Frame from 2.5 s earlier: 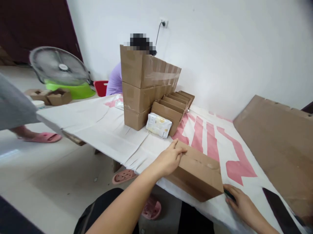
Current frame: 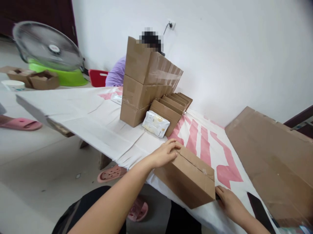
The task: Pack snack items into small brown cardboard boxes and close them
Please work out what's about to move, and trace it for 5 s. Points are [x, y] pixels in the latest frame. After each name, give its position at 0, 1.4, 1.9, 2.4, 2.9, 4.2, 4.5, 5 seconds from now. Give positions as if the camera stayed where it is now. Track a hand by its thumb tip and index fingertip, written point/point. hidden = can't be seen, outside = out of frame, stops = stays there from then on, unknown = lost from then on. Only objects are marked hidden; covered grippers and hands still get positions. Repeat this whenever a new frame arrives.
small brown cardboard box: [188, 177] [190, 174] [191, 177] [191, 178] [189, 176] [193, 179] [198, 177] [193, 178]
green utility knife: [218, 196] [231, 207] stops
left hand: [176, 154]/[182, 149] [176, 155]/[181, 149] [176, 155]/[182, 148] [176, 155]/[181, 149] [176, 155]/[181, 149] [182, 174]/[180, 179] [187, 174]/[186, 167] [184, 192]/[171, 169]
right hand: [221, 199]/[210, 191] [182, 195]/[178, 193] [159, 179]/[156, 180] [161, 187]/[160, 192] [211, 216]/[208, 218] [203, 214]/[197, 186] [212, 188]/[210, 180] [207, 191]/[211, 164]

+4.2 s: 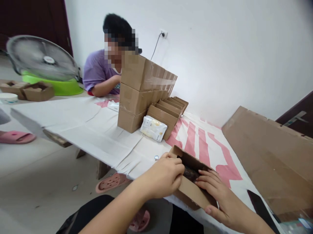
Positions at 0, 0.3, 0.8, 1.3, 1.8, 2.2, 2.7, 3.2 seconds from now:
small brown cardboard box: [191, 179] [196, 177] [191, 178] [189, 176] [190, 177] [191, 176] [193, 177] [198, 177]
colorful cartoon snack packet: [191, 174] [191, 174] [191, 174] [191, 174] [183, 167] [185, 172] [187, 166] [235, 139]
left hand: [180, 175]/[179, 180] [185, 174]/[184, 168] [183, 192]/[170, 171] [177, 196]/[169, 173] [183, 194]/[171, 171] [184, 199]/[175, 169] [187, 199]/[176, 171] [196, 150]/[190, 123]
right hand: [203, 212]/[195, 186] [210, 187]/[208, 179] [206, 191]/[208, 164] [208, 199]/[205, 164] [194, 179]/[194, 170] [194, 178]/[191, 176] [202, 170]/[199, 172] [219, 136]/[216, 135]

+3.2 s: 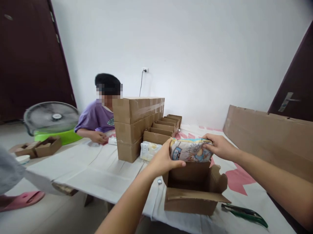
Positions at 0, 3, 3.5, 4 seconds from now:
small brown cardboard box: [192, 190] [191, 174] [144, 157] [147, 157]
colorful cartoon snack packet: [191, 151] [207, 206] [157, 178] [151, 179]
left hand: [184, 164]/[176, 140] [171, 201]/[166, 176] [129, 175]/[129, 169] [135, 173]/[128, 165]
right hand: [205, 145]/[202, 144] [219, 206]/[218, 199] [164, 182]/[165, 175] [153, 186]/[161, 176]

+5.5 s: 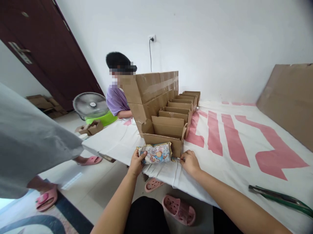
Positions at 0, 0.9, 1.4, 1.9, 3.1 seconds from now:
right hand: [181, 160]/[180, 159] [188, 158]/[187, 157] [182, 142]/[184, 144] [180, 144]/[180, 144] [186, 131]/[192, 119]

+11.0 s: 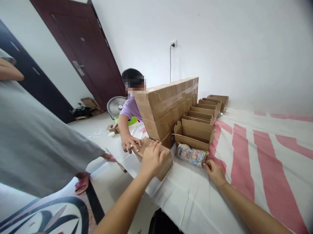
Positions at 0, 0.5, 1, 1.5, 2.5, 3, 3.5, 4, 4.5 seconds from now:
small brown cardboard box: [154, 158] [163, 172] [210, 217] outside [233, 227] [232, 233] outside [213, 224] [199, 222]
left hand: [164, 152]/[162, 145] [170, 166]/[161, 154] [215, 213]/[201, 183] [209, 211]/[209, 189] [203, 204]/[209, 190] [204, 203]/[209, 190] [205, 202]/[210, 189] [211, 201]/[212, 186] [194, 192]/[199, 181]
right hand: [204, 164]/[205, 166] [210, 161]/[211, 166] [234, 208]/[229, 205] [214, 180]/[209, 172] [201, 145]/[202, 145] [202, 147]/[202, 146] unknown

